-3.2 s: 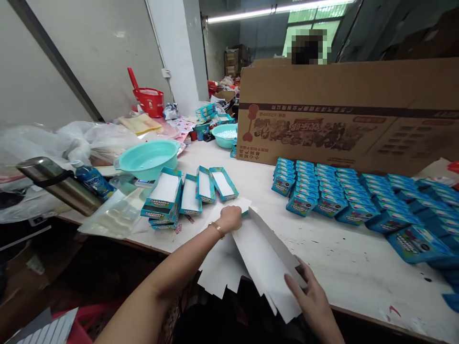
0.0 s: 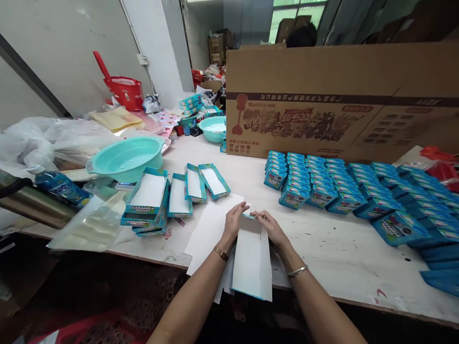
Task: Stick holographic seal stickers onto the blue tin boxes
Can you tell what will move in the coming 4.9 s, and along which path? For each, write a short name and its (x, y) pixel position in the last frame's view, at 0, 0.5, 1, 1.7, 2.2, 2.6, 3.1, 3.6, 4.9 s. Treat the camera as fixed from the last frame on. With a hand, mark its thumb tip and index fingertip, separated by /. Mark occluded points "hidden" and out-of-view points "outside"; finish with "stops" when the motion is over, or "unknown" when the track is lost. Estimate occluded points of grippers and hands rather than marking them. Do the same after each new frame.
white and teal cardboard tray blank: (251, 258) (254, 259) (250, 256) (244, 251) (248, 249) (248, 255) (261, 261) (251, 256) (191, 179)
stack of flat white cardboard blanks: (212, 239) (212, 239) (212, 239) (212, 239) (212, 239) (212, 239) (212, 239) (212, 239) (223, 247)
right hand: (256, 212)/(255, 220) (246, 223)/(250, 220) unknown

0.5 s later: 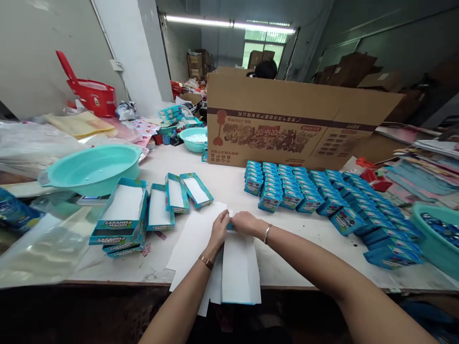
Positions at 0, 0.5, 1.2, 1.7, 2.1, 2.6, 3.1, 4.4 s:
white and teal cardboard tray blank: (240, 265) (235, 262) (229, 259) (234, 256) (233, 261) (246, 265) (236, 262) (175, 189)
stack of flat white cardboard blanks: (197, 250) (197, 250) (197, 250) (197, 250) (197, 250) (197, 250) (197, 250) (208, 257)

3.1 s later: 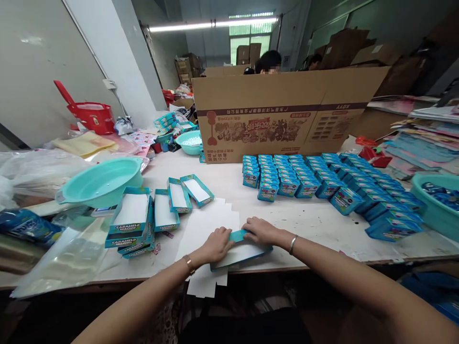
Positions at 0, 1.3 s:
white and teal cardboard tray blank: (241, 250) (175, 190)
stack of flat white cardboard blanks: (204, 241) (212, 248)
left hand: (229, 244)/(230, 234) (195, 244)/(186, 235)
right hand: (244, 234)/(242, 231) (240, 263)/(243, 256)

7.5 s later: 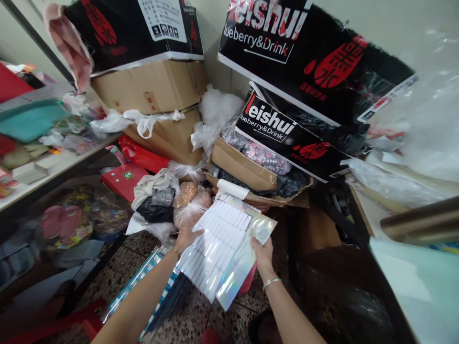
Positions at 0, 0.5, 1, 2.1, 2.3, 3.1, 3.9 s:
holographic sticker sheet: hidden (330, 294) (231, 251) (230, 247) (231, 247) (320, 323) hidden
white label sheets: (214, 244) (229, 240) (217, 210) (217, 210) (217, 210) (217, 210) hidden
left hand: (202, 231)/(200, 229) (218, 231)/(207, 224) (217, 235)/(206, 221) (218, 233)/(201, 221) (218, 234)/(201, 222) (224, 232)/(212, 217) unknown

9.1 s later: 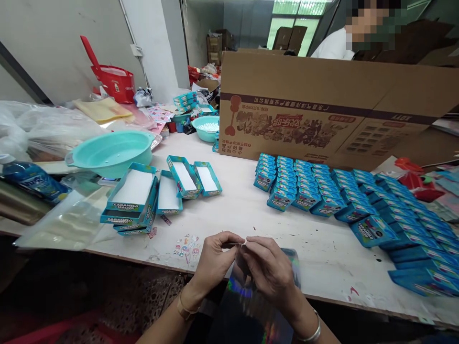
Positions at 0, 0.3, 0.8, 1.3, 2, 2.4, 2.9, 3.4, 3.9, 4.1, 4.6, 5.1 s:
holographic sticker sheet: (255, 301) (253, 303) (249, 302) (253, 305) (255, 301) (257, 302) (262, 304) (266, 307) (268, 312) (265, 310) (263, 309) (264, 316)
left hand: (244, 246)/(246, 245) (241, 247)/(242, 247) (242, 248)/(239, 244) (244, 253)/(241, 247) (246, 253)/(243, 252) (256, 258)/(245, 258) (260, 263)/(250, 262) (264, 269)/(257, 268) (264, 272)/(258, 271) (261, 269)/(256, 270) (255, 268)/(251, 267) (253, 270)/(250, 267)
right hand: (252, 255)/(244, 242) (249, 255)/(241, 241) (248, 256)/(242, 242) (249, 259)/(245, 252) (256, 260)/(250, 257) (257, 264)/(251, 256) (260, 266)/(253, 258) (264, 268)/(258, 260) (265, 270)/(260, 264) (266, 270)/(260, 264) (266, 279)/(255, 272) (265, 277)/(261, 258)

